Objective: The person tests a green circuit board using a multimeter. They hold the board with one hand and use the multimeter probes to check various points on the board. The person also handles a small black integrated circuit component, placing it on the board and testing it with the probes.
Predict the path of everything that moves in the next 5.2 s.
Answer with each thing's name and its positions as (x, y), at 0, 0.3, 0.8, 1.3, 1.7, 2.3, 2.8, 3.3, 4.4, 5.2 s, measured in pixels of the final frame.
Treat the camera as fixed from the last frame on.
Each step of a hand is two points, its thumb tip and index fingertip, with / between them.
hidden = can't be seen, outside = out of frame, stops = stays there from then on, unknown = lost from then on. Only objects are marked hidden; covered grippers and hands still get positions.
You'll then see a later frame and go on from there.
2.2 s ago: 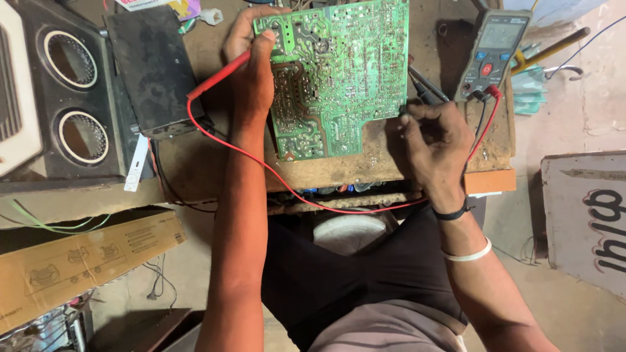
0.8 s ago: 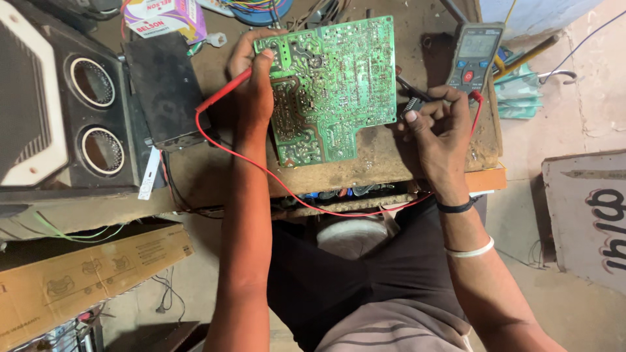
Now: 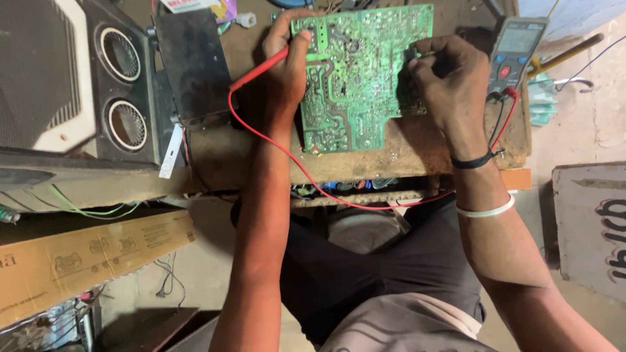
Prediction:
small black IC chip: (413, 54) (418, 57) (425, 62) (420, 95) (419, 101) (415, 106) (420, 106) (419, 101) (420, 114) (416, 117)
right hand: (415, 60)/(417, 52) (422, 60)/(426, 56) (427, 74)/(430, 62) (427, 100)/(429, 83) (427, 104)/(427, 88) (422, 109)/(422, 93) (427, 107)/(428, 92) (427, 103)/(433, 84) (426, 122)/(431, 113) (413, 120)/(428, 113)

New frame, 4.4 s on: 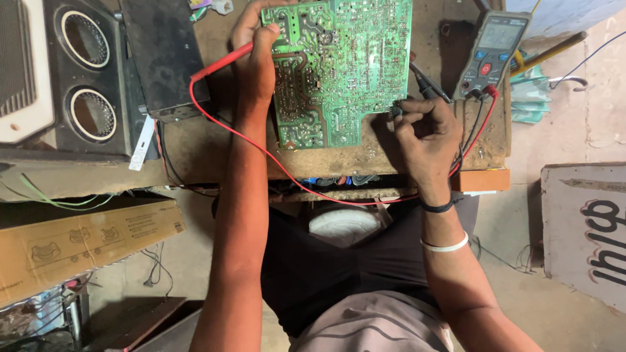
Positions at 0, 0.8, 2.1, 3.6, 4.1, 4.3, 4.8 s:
small black IC chip: (396, 110) (391, 114) (391, 111) (384, 111) stops
right hand: (401, 119)/(407, 110) (388, 117)/(402, 110) (392, 116)/(402, 109) (384, 117)/(394, 108) stops

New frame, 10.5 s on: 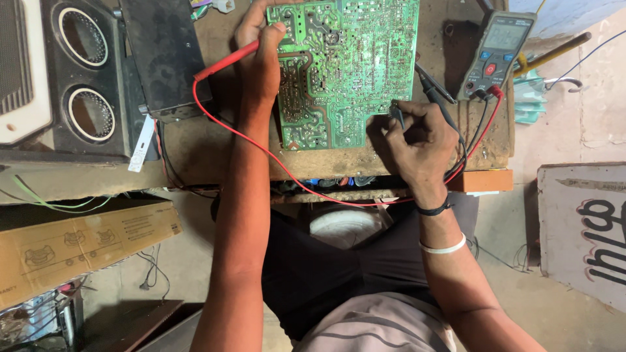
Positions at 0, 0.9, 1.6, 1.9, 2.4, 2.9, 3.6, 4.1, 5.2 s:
small black IC chip: (396, 114) (395, 113) (385, 118) (388, 118) (394, 117) (397, 110) (408, 102) (420, 91) (389, 75)
right hand: (396, 119)/(404, 106) (390, 119)/(406, 109) (382, 124)/(396, 111) (386, 122)/(401, 113) (390, 119)/(405, 114) (392, 117)/(408, 108) (408, 108)/(421, 95) (424, 98)/(434, 86) (401, 80)/(403, 72)

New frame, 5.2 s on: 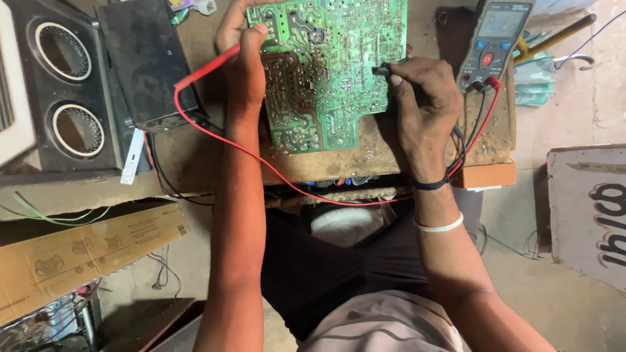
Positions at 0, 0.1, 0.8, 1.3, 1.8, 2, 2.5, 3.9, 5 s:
small black IC chip: (381, 71) (379, 71) (387, 73) (390, 79) (388, 82) (385, 81) (388, 81) (375, 84) (388, 75)
right hand: (395, 76)/(396, 68) (391, 78)/(394, 71) (393, 80)/(402, 68) (393, 88)/(407, 63) (388, 91)/(394, 66) (385, 92)/(392, 70) (391, 90)/(395, 69) (374, 94)/(380, 75) (388, 86)/(397, 62)

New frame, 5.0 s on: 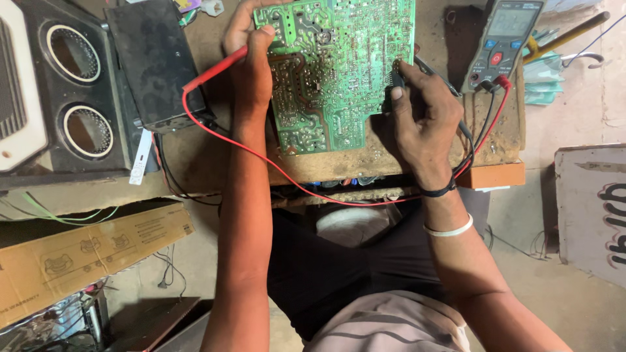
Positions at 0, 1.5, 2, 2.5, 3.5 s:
small black IC chip: (397, 76) (377, 87) (399, 75) (402, 83) (427, 63)
right hand: (397, 87)/(407, 64) (378, 99)/(382, 74) (396, 85)/(409, 60) (408, 90)/(410, 70) (417, 75)/(444, 47)

